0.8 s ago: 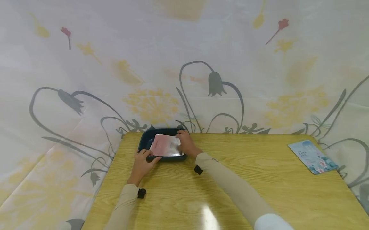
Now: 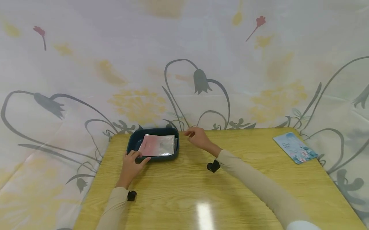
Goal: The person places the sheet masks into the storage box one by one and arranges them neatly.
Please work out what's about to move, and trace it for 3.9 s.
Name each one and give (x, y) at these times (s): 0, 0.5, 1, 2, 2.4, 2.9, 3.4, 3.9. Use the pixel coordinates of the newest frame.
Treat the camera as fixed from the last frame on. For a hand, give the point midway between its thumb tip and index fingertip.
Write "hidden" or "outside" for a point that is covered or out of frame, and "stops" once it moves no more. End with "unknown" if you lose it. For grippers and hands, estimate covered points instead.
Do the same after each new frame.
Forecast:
right hand: (188, 137) (208, 138) (231, 140) (274, 140) (288, 143) (301, 147) (304, 151) (302, 150)

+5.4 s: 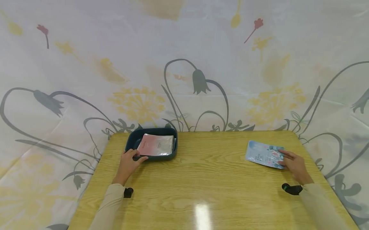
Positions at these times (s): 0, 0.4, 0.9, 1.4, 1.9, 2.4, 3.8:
blue sheet mask packet: (265, 155) (256, 150) (240, 144) (220, 137) (202, 135) (186, 134) (153, 143)
right hand: (279, 153) (269, 149) (255, 142) (236, 135) (217, 132) (201, 131) (168, 140)

